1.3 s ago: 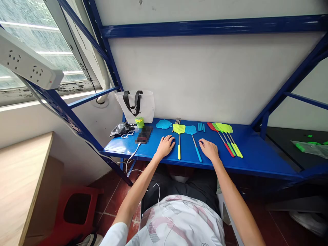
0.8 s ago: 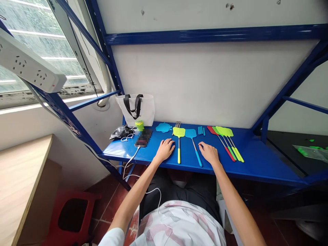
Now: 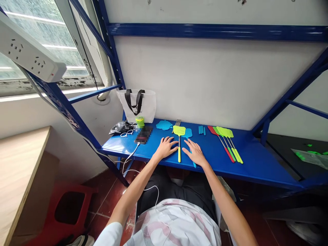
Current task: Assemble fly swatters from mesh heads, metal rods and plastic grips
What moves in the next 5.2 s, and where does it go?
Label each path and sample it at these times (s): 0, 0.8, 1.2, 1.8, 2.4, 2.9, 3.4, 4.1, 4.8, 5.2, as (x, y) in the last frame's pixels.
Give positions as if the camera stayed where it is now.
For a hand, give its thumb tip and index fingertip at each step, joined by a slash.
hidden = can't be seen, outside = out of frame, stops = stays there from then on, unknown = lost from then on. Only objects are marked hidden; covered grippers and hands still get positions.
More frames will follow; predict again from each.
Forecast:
yellow-green fly swatter: (179, 141) (189, 142) (194, 142) (193, 144) (205, 136) (231, 137) (222, 136) (228, 138) (238, 141) (240, 143)
blue fly swatter: (190, 145) (188, 144) (191, 144) (192, 146) (206, 138) (230, 139) (223, 139) (227, 139) (236, 140) (236, 143)
left hand: (178, 147)/(178, 142) (181, 149)/(185, 146) stops
right hand: (183, 148)/(183, 141) (191, 148)/(193, 148) (196, 148)/(195, 148) (194, 149)/(193, 144) (209, 143)/(207, 138) (232, 144)/(233, 141) (225, 143)/(226, 140) (226, 143)/(229, 141) (240, 147)/(240, 146) (238, 143)/(238, 143)

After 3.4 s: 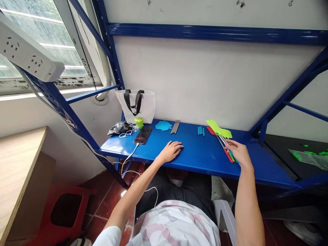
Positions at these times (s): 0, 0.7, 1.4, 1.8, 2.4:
yellow-green fly swatter: (221, 137) (227, 138) (237, 141) (239, 143) (237, 145)
blue fly swatter: (222, 139) (226, 140) (235, 141) (235, 143) (232, 144)
right hand: (224, 144)/(225, 141) (225, 143)/(228, 141) (239, 147)/(239, 146) (237, 144)/(237, 143) (234, 145)/(238, 146)

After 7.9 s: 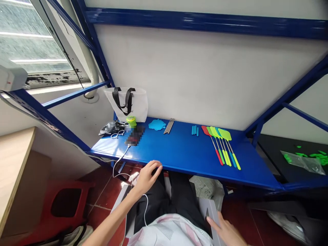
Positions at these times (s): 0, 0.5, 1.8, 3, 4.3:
blue mesh head: (157, 124) (156, 125) (158, 125) (161, 133) (163, 145)
blue mesh head: hidden hidden hidden (165, 127) (173, 139)
metal rod: hidden hidden (175, 126) (173, 133) (176, 143)
metal rod: hidden hidden (175, 127) (173, 133) (181, 144)
left hand: (159, 166)/(161, 169) (164, 132)/(161, 124) (160, 128)/(158, 123) (160, 139)/(168, 131) (166, 136)/(168, 132)
right hand: (209, 217)/(212, 220) (174, 148)/(170, 148) (169, 139)/(170, 133) (166, 143)/(169, 135) (183, 142)/(179, 143)

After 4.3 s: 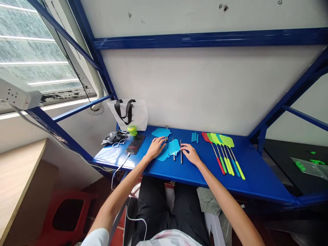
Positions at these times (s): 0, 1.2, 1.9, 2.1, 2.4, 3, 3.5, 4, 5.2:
blue mesh head: (163, 153) (165, 149) (152, 151) stops
blue mesh head: (173, 147) (174, 148) (162, 149) stops
metal rod: (174, 151) (174, 151) (174, 151) (174, 151) (174, 151) (170, 147) (171, 144) (171, 143) (176, 146)
blue plastic grip: (192, 137) (192, 139) (191, 150) (190, 149) (190, 151) (189, 152) (189, 153) (187, 150) (185, 152)
blue plastic grip: (194, 137) (194, 138) (193, 147) stops
left hand: (165, 144)/(168, 140) (164, 150)/(171, 146) (166, 155)/(165, 151) (164, 155)/(167, 150) (164, 154)/(164, 152) (173, 147)/(170, 150) (174, 139)/(175, 144) (172, 139)/(174, 143) (182, 143)/(183, 149)
right hand: (183, 150)/(179, 151) (189, 147)/(188, 141) (191, 156)/(189, 151) (190, 156)/(186, 151) (192, 156)/(187, 154) (192, 155)/(188, 154) (191, 154)/(193, 156) (191, 153)/(190, 153) (189, 154)/(187, 154)

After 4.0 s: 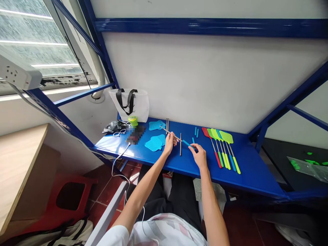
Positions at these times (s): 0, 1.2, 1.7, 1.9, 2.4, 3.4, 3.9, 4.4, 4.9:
metal rod: (172, 135) (177, 137) (176, 136) (180, 137) (182, 138) (172, 142) stops
metal rod: (180, 145) (180, 145) (180, 145) (180, 145) (180, 145) (185, 142) (166, 133) (166, 133) (175, 135)
blue plastic grip: (187, 143) (185, 145) (178, 145) (179, 154) (179, 154) (172, 151) (168, 150) stops
blue plastic grip: (193, 141) (193, 141) (193, 141) (193, 141) (193, 141) (192, 141) (182, 141) (183, 141) (181, 148)
left hand: (173, 131)/(174, 136) (182, 136)/(183, 142) (177, 135)/(177, 141) (180, 137)/(177, 143) (181, 139)/(177, 146) (186, 144)/(184, 147) (170, 132)/(171, 135) (170, 131)/(172, 135) (179, 139)/(181, 142)
right hand: (190, 146)/(190, 146) (188, 147)/(186, 147) (179, 148)/(179, 151) (178, 148)/(179, 153) (178, 148)/(179, 153) (195, 145)/(194, 145) (187, 145)/(186, 144) (189, 144)/(186, 143) (180, 149)/(183, 154)

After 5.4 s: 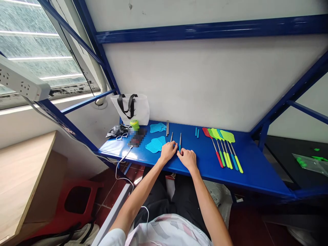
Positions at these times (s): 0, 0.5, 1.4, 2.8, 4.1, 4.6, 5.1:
blue mesh head: (154, 146) (154, 146) (154, 146) (156, 145) (159, 150) (160, 149) (153, 137)
metal rod: (171, 140) (172, 141) (172, 141) (172, 141) (176, 141) (177, 143) (191, 132)
blue plastic grip: (169, 151) (169, 151) (169, 151) (169, 151) (178, 149) (181, 151) (194, 140)
blue plastic grip: (180, 151) (171, 151) (171, 151) (171, 151) (180, 148) (184, 146) (187, 147)
left hand: (177, 143)/(176, 147) (165, 152)/(167, 153) (164, 153)/(168, 149) (162, 152)/(167, 147) (162, 155)/(155, 142) (160, 147)/(155, 147) (151, 141)/(148, 139)
right hand: (179, 151)/(182, 156) (181, 149)/(181, 154) (181, 149)/(180, 152) (182, 150)/(180, 145) (181, 151)/(177, 149) (181, 150)/(181, 150) (195, 141)/(195, 142)

